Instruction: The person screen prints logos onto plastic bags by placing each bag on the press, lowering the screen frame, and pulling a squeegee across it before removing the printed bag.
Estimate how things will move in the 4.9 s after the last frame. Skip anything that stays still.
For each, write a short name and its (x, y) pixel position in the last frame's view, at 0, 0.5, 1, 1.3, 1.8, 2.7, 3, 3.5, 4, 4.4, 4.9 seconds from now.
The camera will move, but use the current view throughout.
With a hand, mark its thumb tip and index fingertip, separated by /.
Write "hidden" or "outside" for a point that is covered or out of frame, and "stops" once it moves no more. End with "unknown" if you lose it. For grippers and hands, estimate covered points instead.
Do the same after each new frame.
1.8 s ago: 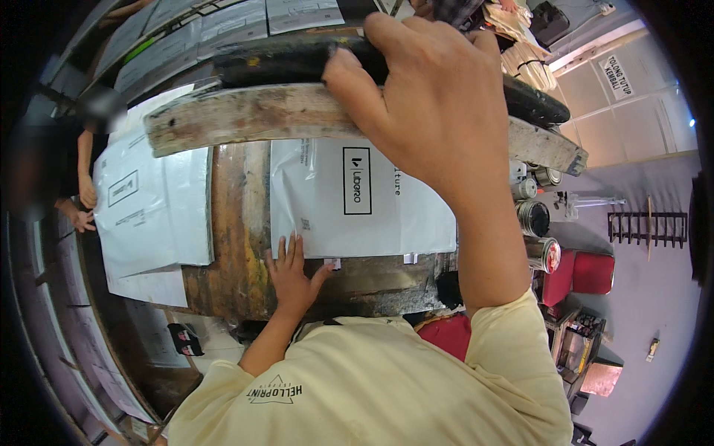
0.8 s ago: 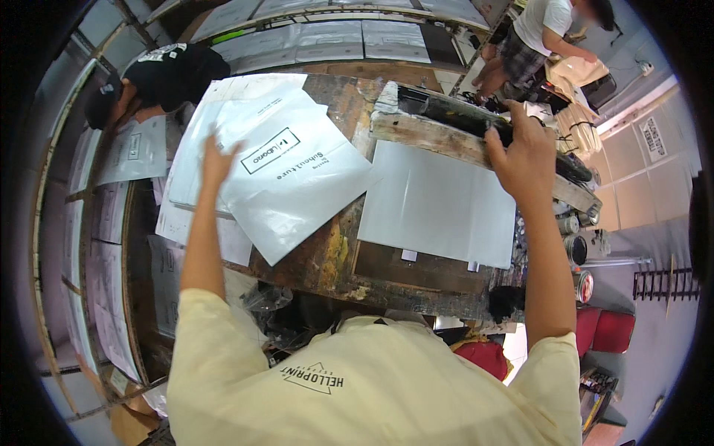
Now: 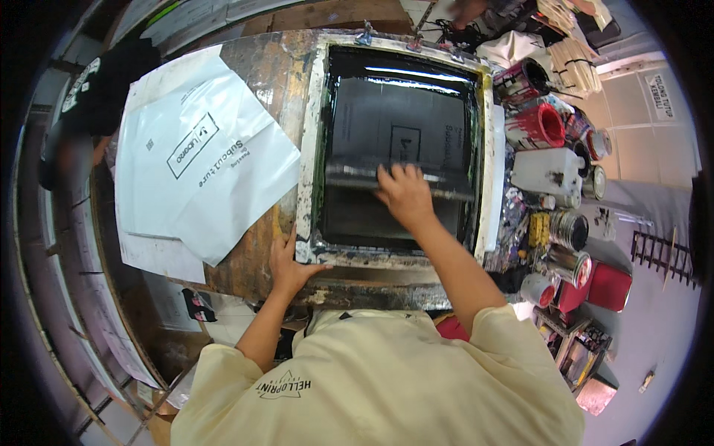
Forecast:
wooden screen printing frame: (397, 154) (398, 152) (426, 172) (459, 164) (486, 89) (421, 107) (404, 160) (397, 154) (397, 154) (408, 154) (449, 169)
black ink-covered squeegee: (399, 180) (411, 81) (420, 245) (482, 162) (514, 52) (477, 91) (428, 221) (401, 200) (414, 79) (410, 212) (486, 174)
white plastic bag: (401, 189) (401, 189) (401, 189) (401, 189) (410, 179) (224, 179) (208, 161) stops
left hand: (327, 267)/(296, 224) (323, 272)/(294, 233) (322, 252)/(298, 220) (332, 225)/(284, 180) (365, 252)/(336, 221) (136, 183)/(117, 169) (328, 255)/(286, 181) (326, 265)/(299, 223) (321, 275)/(293, 233) (323, 263)/(292, 219) (350, 236)/(306, 190)
right hand: (379, 194)/(380, 169) (389, 84)/(397, 75) (384, 244)/(402, 225) (416, 169)/(453, 150) (458, 38)/(496, 34) (453, 94)/(493, 67) (401, 227)/(417, 189) (381, 213)/(381, 189) (386, 79)/(395, 71) (381, 212)/(394, 195) (431, 163)/(465, 145)

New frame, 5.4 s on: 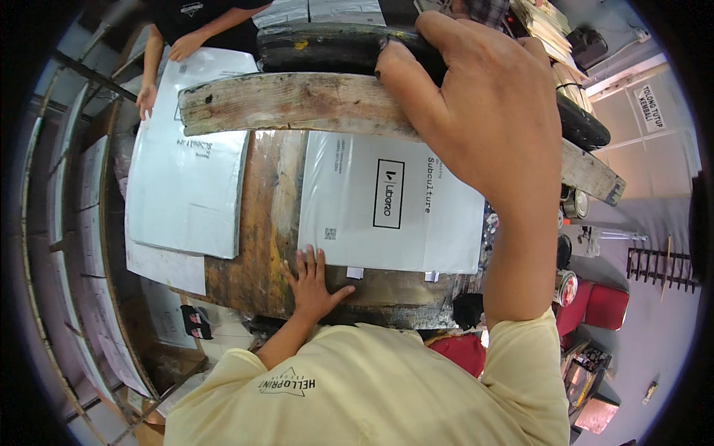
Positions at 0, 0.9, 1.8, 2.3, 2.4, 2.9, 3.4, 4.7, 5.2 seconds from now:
wooden screen printing frame: (390, 95) (396, 144) (388, 186) (383, 183) (383, 182) (390, 186) (393, 181) (408, 169) (388, 186)
black ink-covered squeegee: (430, 58) (429, 135) (386, 267) (395, 124) (395, 113) (394, 251) (435, 179) (438, 159) (386, 265)
white plastic bag: (393, 201) (298, 214) (225, 186) (225, 186) (225, 186) (225, 186) (225, 186) hidden hidden
white plastic bag: hidden (358, 320) (358, 320) (358, 320) (358, 320) (358, 320) (358, 320) (234, 182) (214, 145)
left hand: (349, 282)/(315, 250) (188, 211)/(191, 199) (321, 281)/(293, 245) (316, 292)/(290, 251) (316, 292)/(288, 252) (317, 278)/(288, 239) (348, 268)/(315, 226) (194, 183)/(171, 156) (321, 281)/(298, 243)
right hand: (394, 59)/(430, 43) (405, 137)/(439, 125) (363, 279)/(368, 261) (371, 129)/(378, 118) (373, 118)/(381, 110) (365, 247)/(380, 232) (387, 177)/(417, 157) (396, 165)/(431, 118) (364, 274)/(369, 258)

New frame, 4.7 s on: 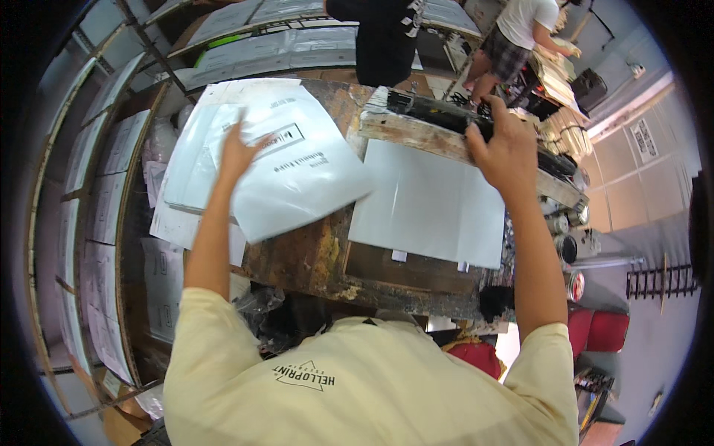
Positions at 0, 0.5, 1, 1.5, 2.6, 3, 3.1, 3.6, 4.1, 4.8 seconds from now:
wooden screen printing frame: (469, 134) (420, 185) (414, 187) (422, 183) (469, 83) (464, 100) (460, 108) (434, 160) (416, 186) (419, 183)
black ink-covered squeegee: (488, 127) (418, 252) (426, 133) (427, 209) (488, 67) (493, 89) (488, 98) (449, 195) (417, 241) (427, 141)
white plastic bag: (292, 158) (271, 128) (271, 128) (271, 128) (271, 128) (271, 128) (271, 128) (271, 128) hidden hidden
white plastic bag: (430, 203) hidden hidden hidden (436, 185) (382, 197) (352, 198) (271, 173) stops
left hand: (254, 150)/(235, 122) (354, 267)/(335, 230) (348, 273)/(333, 246) (355, 258)/(337, 229) (402, 217)/(388, 196) (278, 203)/(272, 179) (245, 193)/(241, 169) (379, 225)/(353, 173) (354, 269)/(330, 230) (353, 267)/(333, 235)
right hand: (464, 128)/(482, 105) (397, 260)/(403, 245) (409, 132)/(414, 126) (405, 212)/(415, 201) (477, 63)/(491, 66) (480, 86)/(492, 84) (477, 97)/(489, 94) (436, 199)/(446, 174) (400, 251)/(400, 229) (409, 144)/(416, 137)

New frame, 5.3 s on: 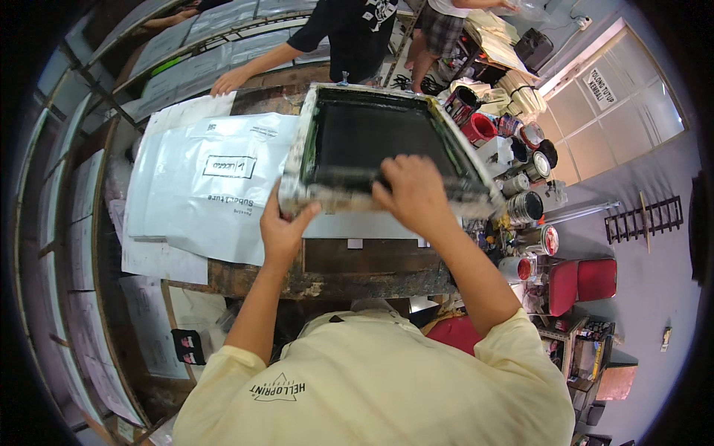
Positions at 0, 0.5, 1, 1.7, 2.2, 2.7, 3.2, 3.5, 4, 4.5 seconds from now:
wooden screen printing frame: (379, 147) (380, 98) (368, 58) (382, 104) (384, 85) (368, 77) (368, 145) (372, 169) stops
black ink-covered squeegee: (399, 182) (410, 83) (394, 38) (408, 85) (410, 67) (398, 56) (390, 164) (382, 237) (372, 153) (375, 151)
white plastic bag: (357, 225) (357, 225) (376, 159) (368, 180) (354, 174) (220, 183) (226, 152) stops
left hand: (322, 211)/(288, 181) (351, 259)/(316, 229) (358, 248)/(324, 221) (356, 227)/(331, 209) (267, 206)/(266, 191) (144, 193)/(144, 187) (313, 202)/(289, 168) (321, 257)/(298, 223) (318, 272)/(292, 235) (314, 266)/(291, 238)
right hand: (375, 186)/(388, 171) (379, 85)/(400, 80) (382, 35)/(401, 35) (382, 84)/(401, 74) (383, 68)/(403, 62) (386, 58)/(405, 53) (372, 172)/(382, 142) (361, 246)/(365, 230) (354, 162)/(356, 147) (355, 156)/(362, 147)

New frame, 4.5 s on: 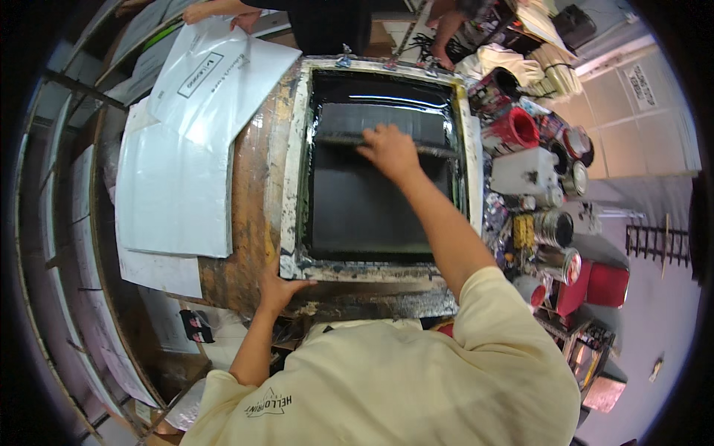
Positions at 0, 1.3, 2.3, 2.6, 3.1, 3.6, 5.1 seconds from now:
wooden screen printing frame: (382, 169) (410, 96) (417, 152) (418, 161) (422, 163) (425, 162) (379, 196)
black ink-covered squeegee: (386, 146) (464, 77) (446, 123) (437, 125) (438, 129) (443, 133) (400, 217)
white plastic bag: hidden (401, 184) (222, 189) (222, 189) (222, 189) (222, 189) hidden
white plastic bag: hidden (385, 255) (385, 255) (392, 219) (393, 211) (394, 206) (355, 319)
left hand: (311, 281)/(287, 247) (341, 215)/(332, 194) (366, 239)/(369, 227) (418, 252)/(415, 248) (417, 247)/(418, 243) (430, 279)/(433, 238) (328, 261)/(287, 211)
right hand: (361, 152)/(370, 140) (367, 36)/(436, 62) (376, 114)/(417, 92) (361, 114)/(412, 102) (362, 117)/(408, 99) (362, 120)/(409, 102) (354, 222)/(375, 187)

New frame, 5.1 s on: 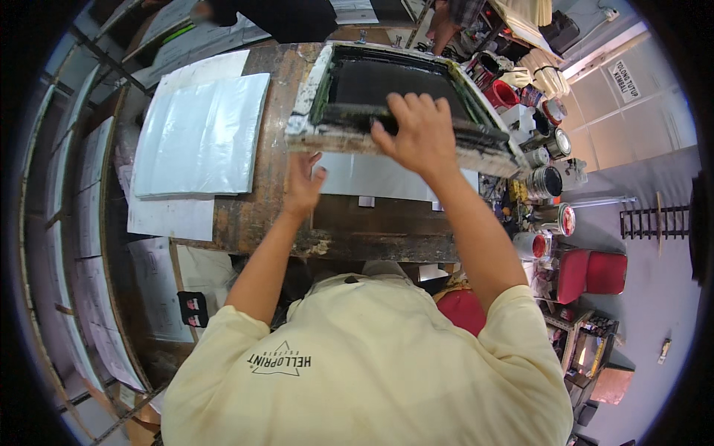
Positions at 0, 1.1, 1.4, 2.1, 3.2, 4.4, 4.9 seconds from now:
wooden screen printing frame: (399, 106) (394, 113) (390, 130) (389, 133) (410, 71) (405, 58) (391, 70)
black ink-covered squeegee: (415, 123) (413, 156) (397, 197) (398, 79) (438, 70) (429, 44) (434, 79)
white plastic bag: (385, 178) (385, 178) (385, 178) (385, 178) (385, 178) (322, 139) (244, 173)
left hand: (350, 184)/(317, 143) (338, 179)/(313, 147) (336, 213)/(310, 175) (329, 230)/(304, 192) (364, 205)/(331, 165) (223, 161)/(225, 151) (171, 146)/(174, 140)
right hand: (381, 126)/(396, 100) (392, 156)/(398, 137) (377, 209)/(382, 194) (378, 81)/(384, 76) (409, 64)/(427, 58) (415, 43)/(433, 37) (417, 78)/(431, 67)

